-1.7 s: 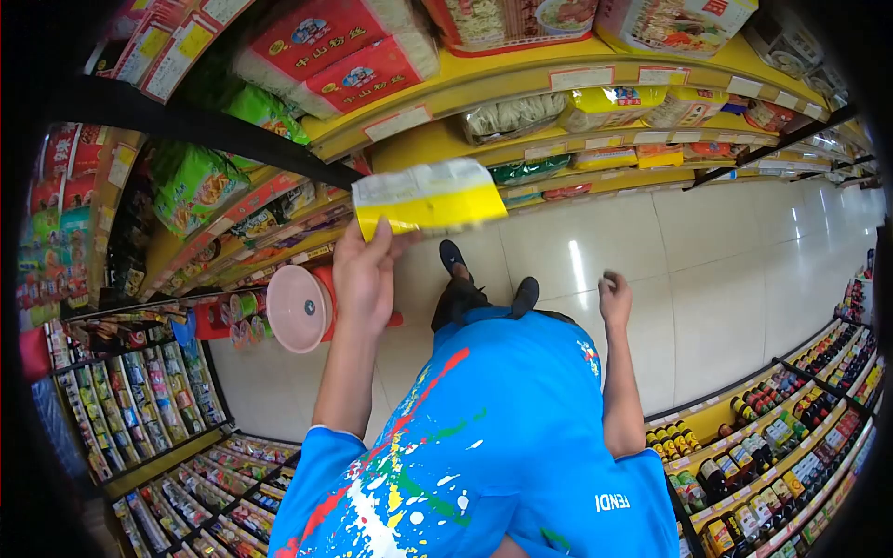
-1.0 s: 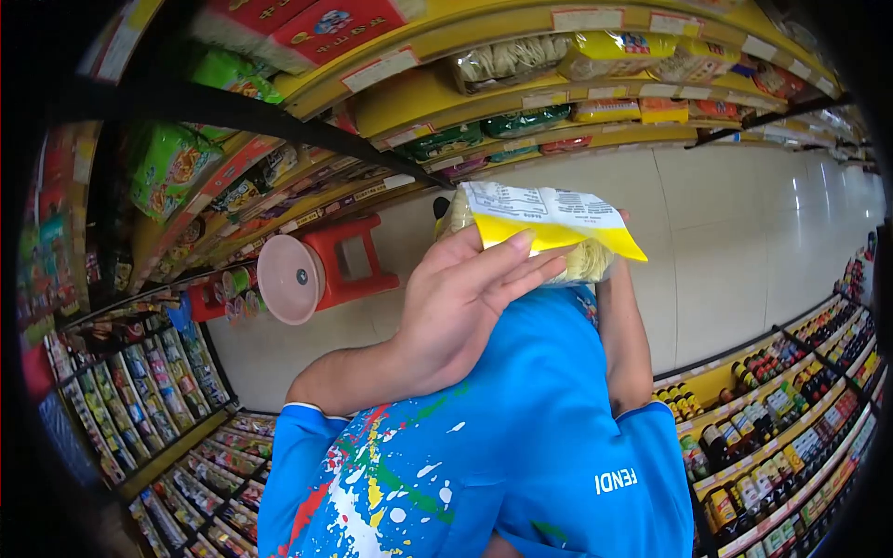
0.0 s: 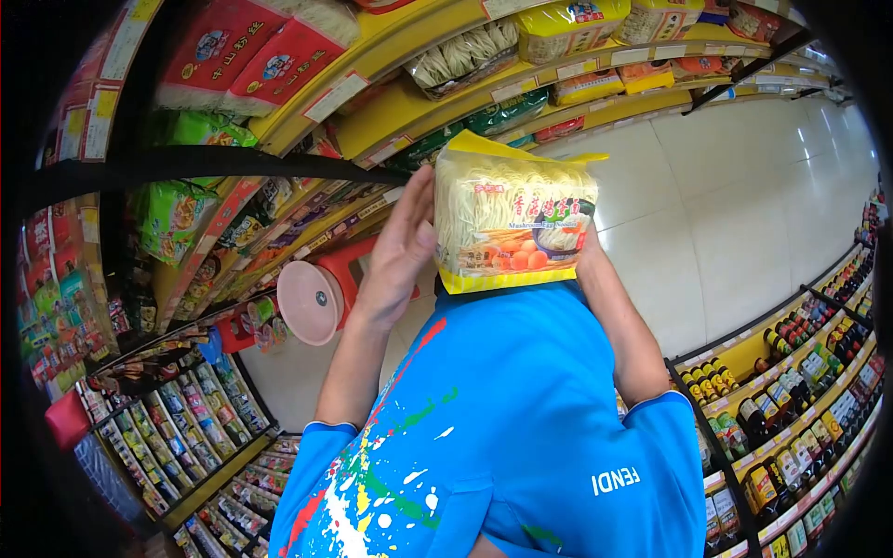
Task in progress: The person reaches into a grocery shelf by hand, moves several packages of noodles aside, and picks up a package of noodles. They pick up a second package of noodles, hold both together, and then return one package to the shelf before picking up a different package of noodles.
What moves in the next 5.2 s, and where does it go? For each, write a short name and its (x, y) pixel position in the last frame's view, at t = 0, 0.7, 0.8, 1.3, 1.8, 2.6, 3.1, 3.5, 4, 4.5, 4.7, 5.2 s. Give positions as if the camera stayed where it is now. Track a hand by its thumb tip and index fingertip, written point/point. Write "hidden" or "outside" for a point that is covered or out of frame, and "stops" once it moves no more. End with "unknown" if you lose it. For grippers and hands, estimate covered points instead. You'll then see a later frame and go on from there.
yellow-edged noodle package: (513, 216) (475, 222) (472, 222) (470, 228) (465, 231) (493, 215) (528, 222) (542, 236) stops
left hand: (436, 227)/(426, 171) (440, 239)/(416, 195) (437, 240)/(412, 195) (436, 253)/(411, 193) (430, 254)/(409, 200) (406, 198)/(407, 178) (351, 106)/(335, 100) (332, 98)/(331, 97) (320, 94)/(323, 92) (316, 89)/(321, 85) (312, 87)/(319, 83) (314, 82)/(321, 76)

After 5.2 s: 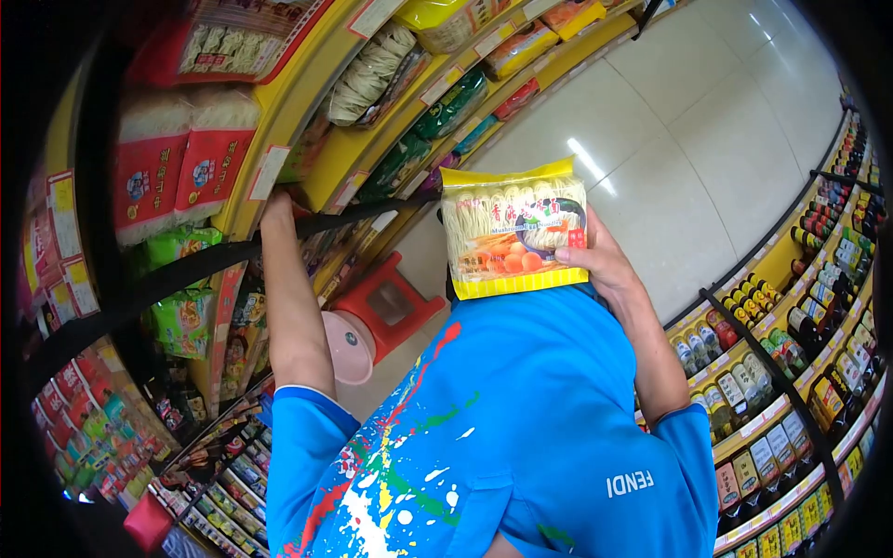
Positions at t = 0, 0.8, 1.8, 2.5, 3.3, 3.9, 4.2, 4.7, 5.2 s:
yellow-edged noodle package: (515, 230) (505, 233) hidden (504, 233) (470, 250) (447, 254) (450, 247) (411, 282) (378, 344)
left hand: (256, 156)/(261, 147) (253, 180)/(254, 169) (251, 176)/(255, 166) (253, 178)/(256, 169) (401, 251)/(399, 218) (410, 262)/(396, 223) (420, 262)/(397, 220) (383, 312)/(397, 287) (363, 373)/(358, 346)

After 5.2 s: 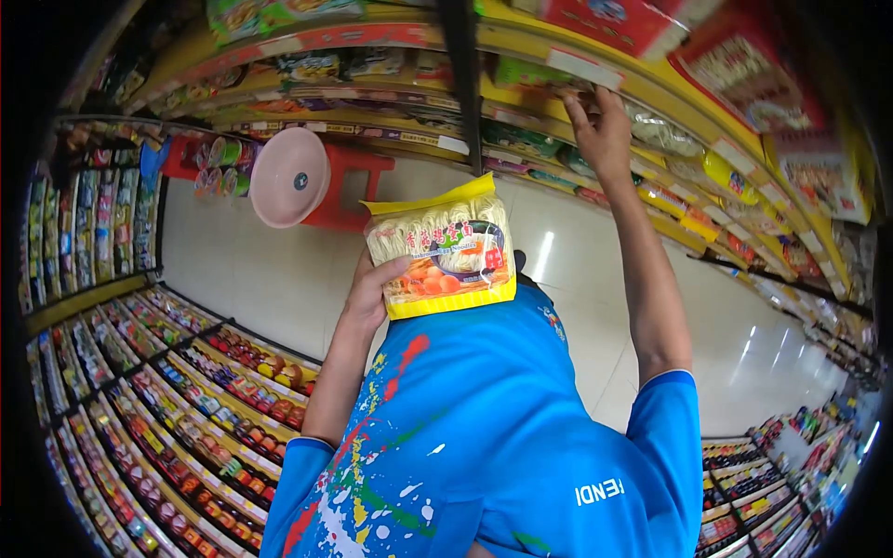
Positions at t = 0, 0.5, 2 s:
yellow-edged noodle package: (441, 251) (385, 250) (395, 239)
left hand: (406, 260)/(405, 226) (354, 269)/(343, 208) (372, 250)/(364, 212)
right hand: (567, 102)/(582, 83) (571, 76)/(581, 61) (564, 97)/(556, 80)

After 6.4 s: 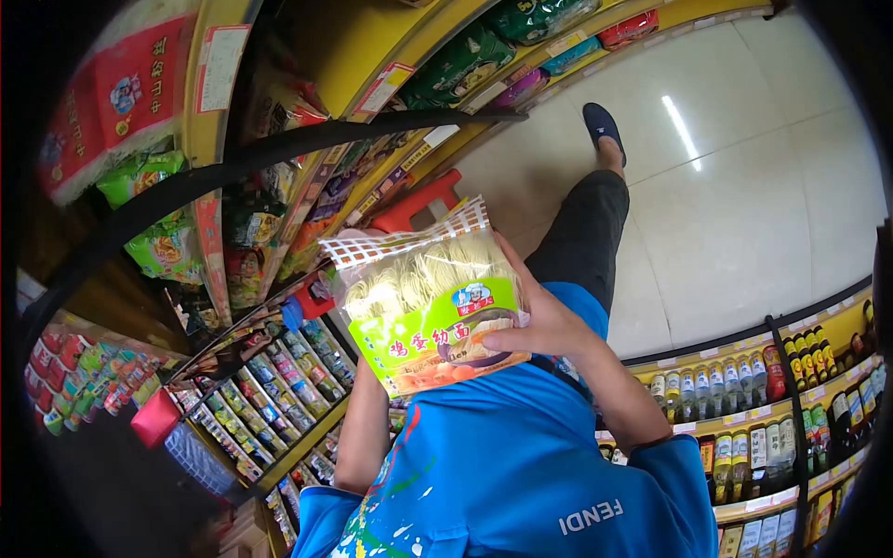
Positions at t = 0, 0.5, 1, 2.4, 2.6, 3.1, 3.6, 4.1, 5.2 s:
yellow-edged noodle package: hidden hidden hidden (341, 332) (355, 323) (374, 323) (390, 325) (384, 336) hidden
green-label egg noodle package: (430, 303) (415, 319) (416, 313) (458, 269) (456, 273) (453, 288) (457, 292) (498, 262) (464, 294)
right hand: (484, 339)/(497, 238) (472, 357)/(487, 239) (468, 362)/(477, 227) (507, 343)/(520, 238) (503, 348)/(519, 242) (490, 345)/(505, 224) (489, 335)/(513, 216) (590, 246)/(546, 236) (533, 283)/(518, 228)

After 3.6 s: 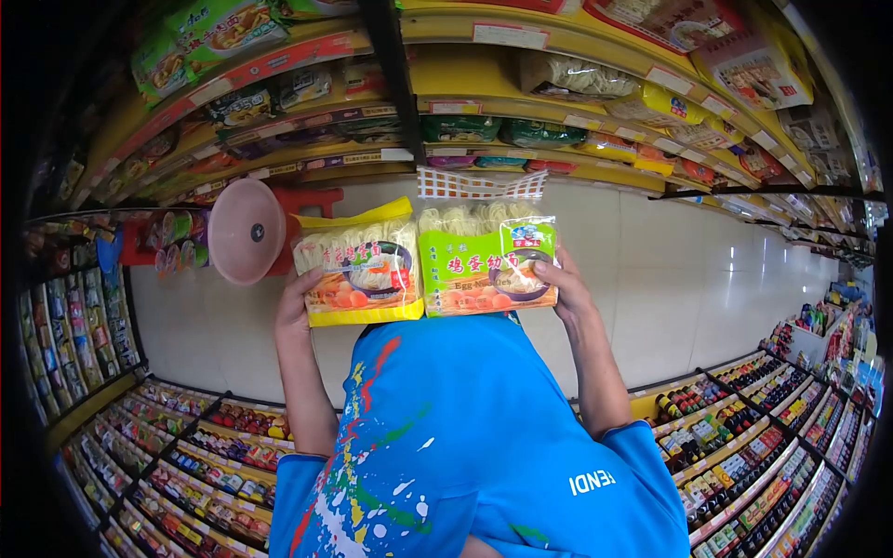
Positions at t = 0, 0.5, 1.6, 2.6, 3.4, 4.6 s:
left hand: (319, 273)/(324, 246) (291, 257)/(322, 241) unknown
right hand: (533, 267)/(535, 224) (580, 247)/(526, 245) (581, 243)/(529, 232) (582, 253)/(530, 245) (584, 252)/(533, 246) unknown

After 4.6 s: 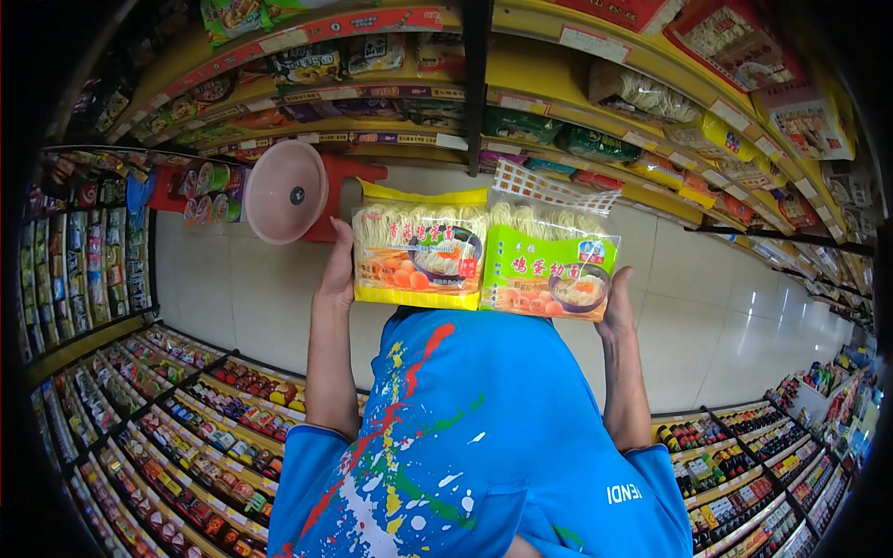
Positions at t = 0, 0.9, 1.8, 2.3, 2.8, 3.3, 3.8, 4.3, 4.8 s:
yellow-edged noodle package: (420, 248) (417, 245) (417, 241) (388, 254) (387, 280) (388, 286) (390, 288) (404, 278) (431, 238)
green-label egg noodle package: hidden (547, 249) (549, 245) (571, 154) (549, 83) (554, 73) (553, 71) (550, 71) (560, 72)
left hand: (332, 217)/(385, 211) (331, 215)/(381, 210) (371, 232)/(384, 213) (325, 255)/(348, 237) (322, 284)/(341, 258) (324, 289)/(344, 271) (326, 291)/(346, 273) (338, 282)/(355, 265) (373, 232)/(391, 220)

